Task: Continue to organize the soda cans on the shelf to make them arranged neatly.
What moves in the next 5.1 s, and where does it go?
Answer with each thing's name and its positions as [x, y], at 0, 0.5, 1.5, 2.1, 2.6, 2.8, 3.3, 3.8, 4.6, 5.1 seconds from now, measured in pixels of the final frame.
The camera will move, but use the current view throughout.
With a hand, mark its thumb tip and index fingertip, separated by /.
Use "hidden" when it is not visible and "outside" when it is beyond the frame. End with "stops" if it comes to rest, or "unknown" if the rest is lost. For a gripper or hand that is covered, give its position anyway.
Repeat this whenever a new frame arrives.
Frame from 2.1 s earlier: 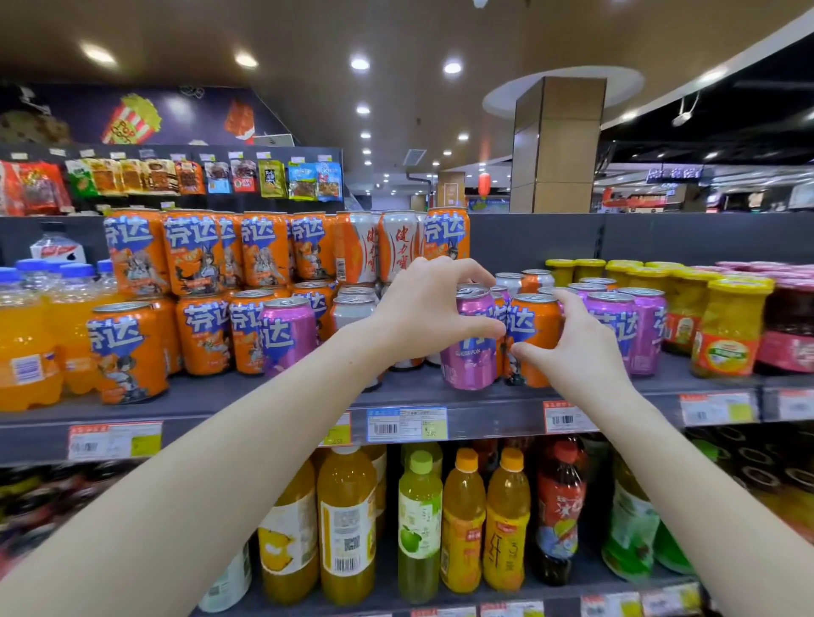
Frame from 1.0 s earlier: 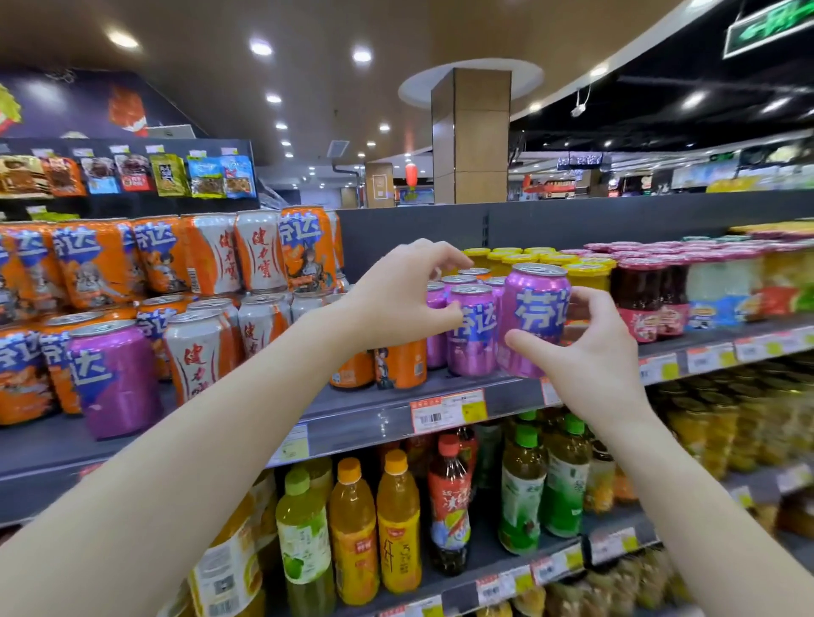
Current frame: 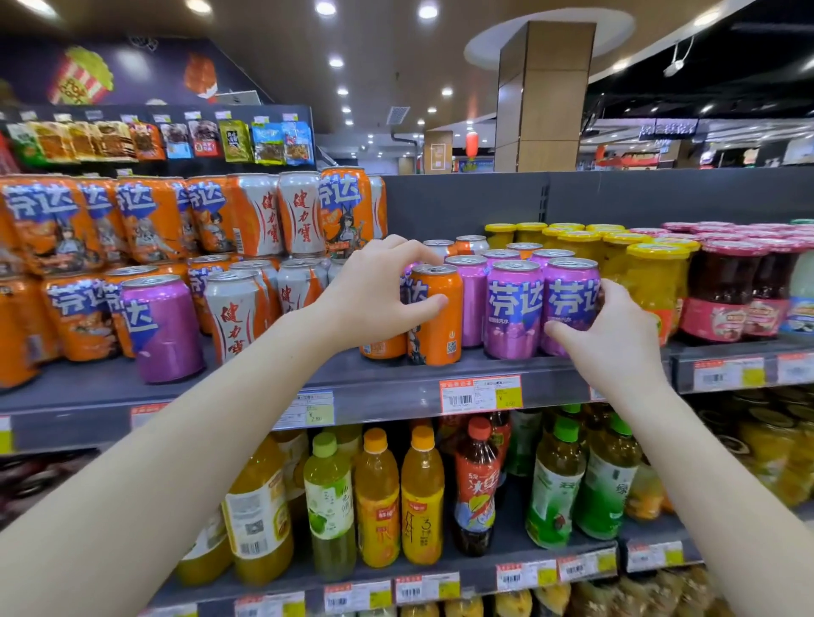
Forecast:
purple Fanta can: [163, 328] [163, 328] [152, 329] [139, 323] [108, 308] [99, 308] outside outside [6, 329] [342, 321]
orange Fanta can: [345, 209] [345, 209] [345, 209] [345, 209] [345, 211] [337, 197] [123, 262] [41, 332] [45, 337] [45, 337]
left hand: [444, 296]/[440, 260] [332, 278]/[333, 257] [181, 338]/[149, 300] [176, 335]/[147, 294] [155, 322]/[123, 273] [151, 322]/[116, 274] [28, 301]/outside outside [139, 349]/[107, 292] [355, 343]/[345, 300]
right hand: [546, 319]/[589, 283] [398, 329]/[417, 289] [218, 333]/[272, 293] [289, 258]/[314, 231] [313, 221]/[367, 208] [303, 203]/[359, 187] [76, 281]/[139, 233] outside/[69, 314] [79, 336]/[132, 293] [368, 307]/[416, 311]

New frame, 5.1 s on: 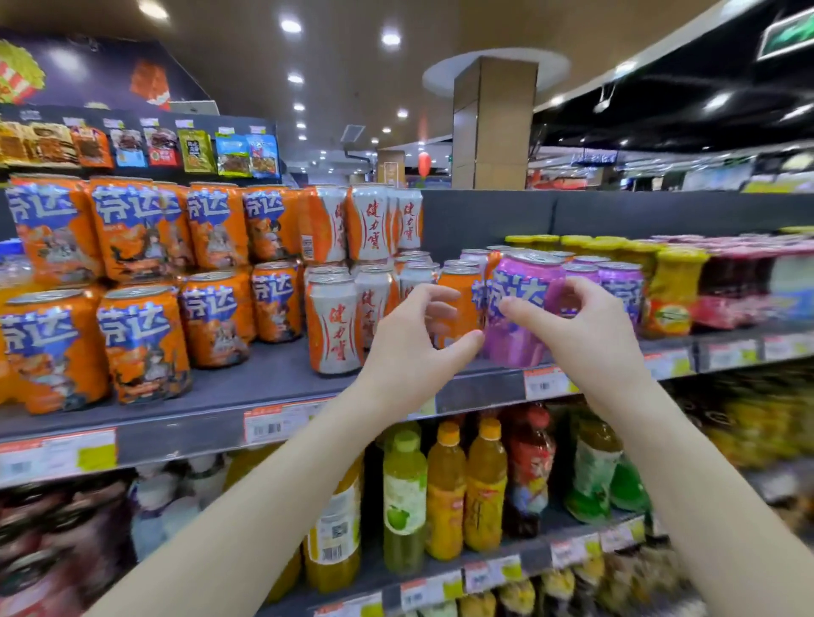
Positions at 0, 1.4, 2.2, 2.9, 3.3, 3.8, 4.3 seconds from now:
purple Fanta can: [523, 308] [505, 307] [460, 297] stops
orange Fanta can: hidden [464, 315] [456, 311] [454, 306] [451, 283] [323, 299] [264, 324]
orange Fanta can: [459, 300] [459, 300] [417, 315] [414, 310] [370, 263] [220, 268] [159, 298]
left hand: [482, 334]/[462, 297] [492, 314]/[462, 266] [438, 315]/[391, 276] [426, 326]/[414, 265] [387, 273]/[370, 202] [253, 272]/[225, 193] [196, 296]/[168, 223]
right hand: [500, 301]/[530, 304] [496, 300]/[518, 296] [435, 315]/[483, 279] [432, 327]/[479, 278] [421, 304]/[479, 252] [295, 326]/[352, 250] [239, 345]/[279, 282]

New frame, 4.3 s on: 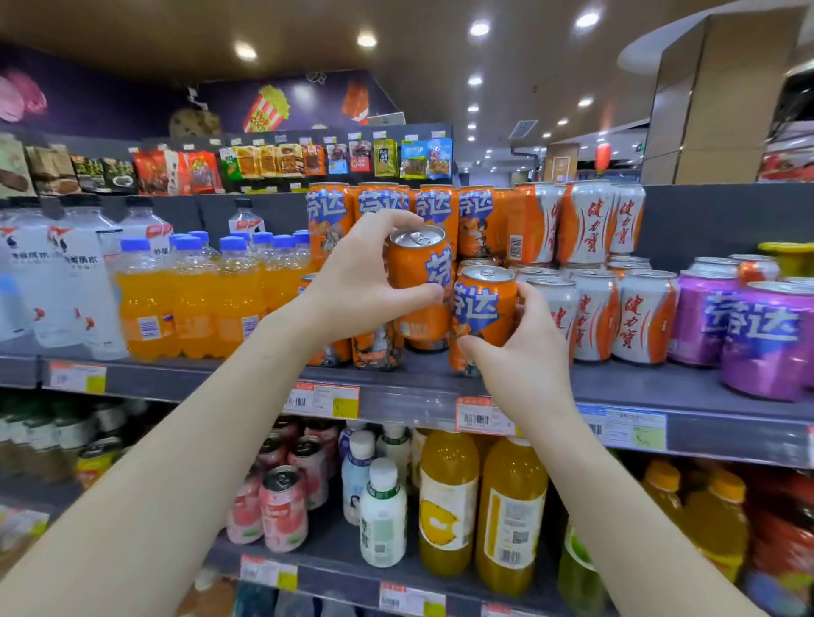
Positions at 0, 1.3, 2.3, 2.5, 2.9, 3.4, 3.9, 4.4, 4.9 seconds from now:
orange Fanta can: [483, 319] [472, 300] stops
orange Fanta can: [421, 288] [423, 295] [430, 322] stops
orange Fanta can: [378, 337] [378, 337] [375, 321] stops
left hand: [438, 288]/[421, 222] [437, 299]/[426, 233] [389, 297]/[378, 254] [378, 297]/[376, 266] [382, 298]/[380, 254] [559, 314]/[552, 274] [752, 329]/[726, 282] outside/[772, 280] outside/[781, 269]
right hand: [463, 337]/[503, 281] [464, 299]/[491, 258] [416, 337]/[446, 306] [410, 340]/[453, 311] [407, 340]/[458, 313] [649, 305]/[645, 288] [766, 349]/[808, 319] outside outside

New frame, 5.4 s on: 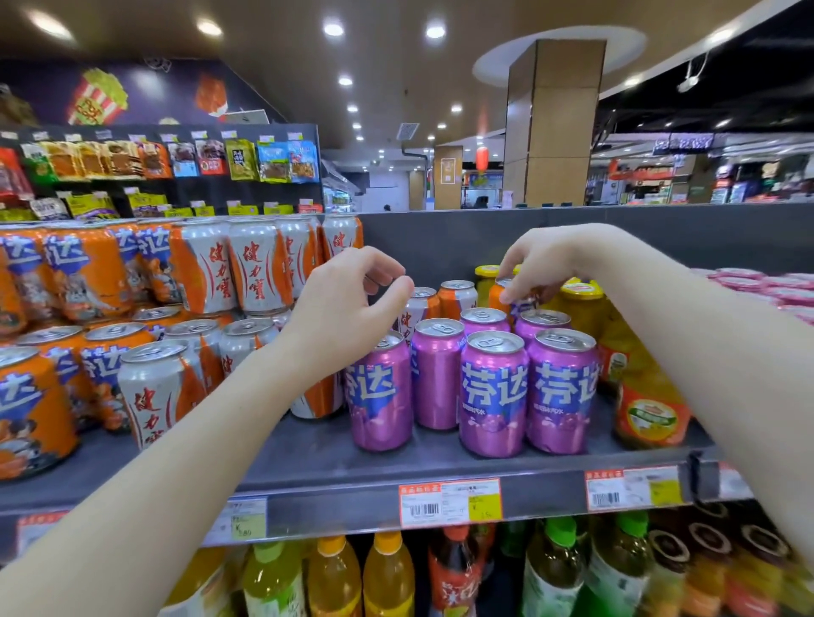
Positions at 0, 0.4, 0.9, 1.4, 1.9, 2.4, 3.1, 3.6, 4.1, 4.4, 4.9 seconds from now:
orange Fanta can: [511, 303] [483, 231] [240, 259] outside [7, 408] [76, 416] [84, 409] stops
left hand: [406, 279]/[403, 277] [446, 259]/[417, 228] [286, 264]/[252, 231] outside outside [22, 414]/[31, 344] [86, 384]/[98, 327] [327, 305]/[333, 278] [403, 288]/[400, 264] [425, 321]/[427, 277] [434, 321]/[423, 284]
right hand: [501, 300]/[500, 277] [455, 194]/[478, 189] [188, 221]/[248, 217] outside outside/[15, 327] [17, 406]/[78, 362] [126, 336]/[148, 287] [427, 287]/[426, 271] [465, 299]/[454, 272] [460, 311]/[440, 278] [465, 312]/[469, 293]

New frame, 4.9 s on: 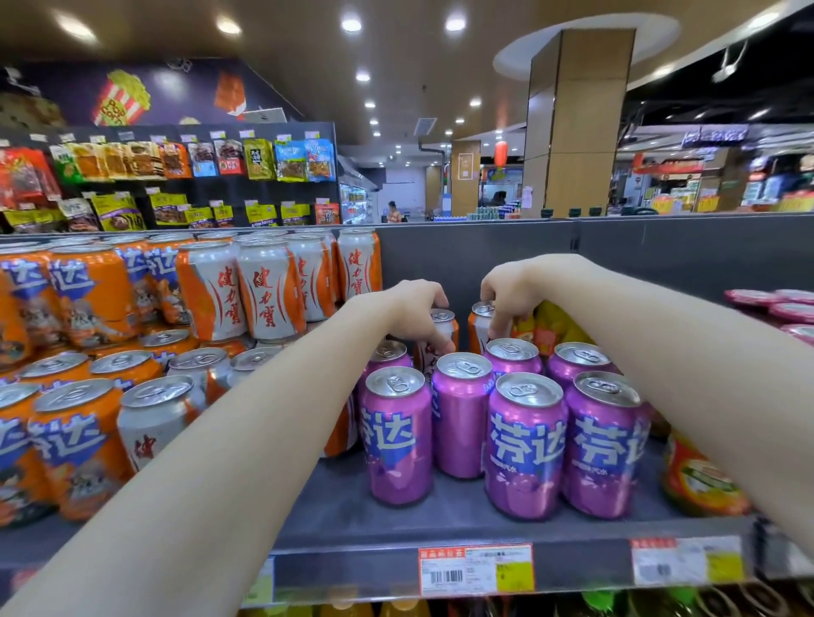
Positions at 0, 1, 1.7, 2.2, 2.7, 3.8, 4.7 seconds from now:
white and orange Jianlibao can: [439, 341] [307, 275] [208, 423] [227, 456] [237, 448] [241, 456] [241, 456]
white and orange Jianlibao can: [487, 331] [365, 265] [257, 463] [287, 461] [292, 454] [306, 450] [306, 450]
left hand: [456, 347]/[443, 304] [330, 244]/[326, 193] [233, 403]/[250, 335] [247, 457]/[264, 371] [245, 468]/[255, 361] outside outside
right hand: [490, 337]/[493, 314] [365, 210]/[378, 178] [257, 438]/[291, 359] [288, 454]/[301, 362] [296, 442]/[301, 357] [44, 471]/[76, 378] [54, 448]/[76, 369]

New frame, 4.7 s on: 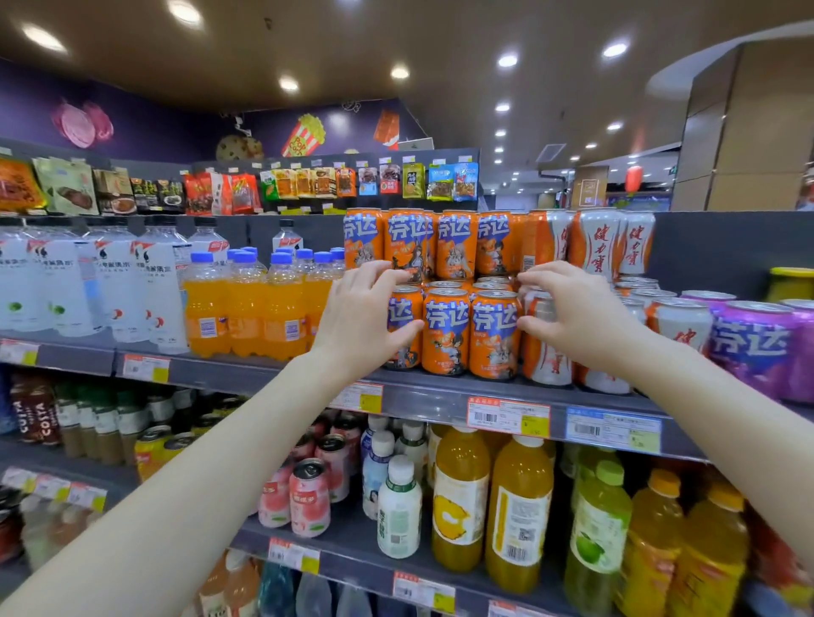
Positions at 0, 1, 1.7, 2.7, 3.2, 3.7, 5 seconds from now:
purple Fanta can: hidden outside outside [806, 360] stops
purple Fanta can: [753, 346] [753, 346] [742, 355] [736, 356] stops
purple Fanta can: outside outside outside outside [808, 321] [781, 305] [806, 298]
purple Fanta can: [785, 299] [785, 299] [785, 299] [785, 299] [785, 299] [766, 287] [733, 295]
left hand: [419, 325]/[404, 278] [795, 334]/[767, 281] [789, 352]/[754, 295] [808, 301]/[741, 296] [727, 298]/[721, 285] [737, 296]/[708, 282] [738, 303]/[729, 291]
right hand: [516, 317]/[518, 273] outside outside outside [746, 313]/[758, 305] [725, 289]/[782, 301] [758, 300]/[765, 299]

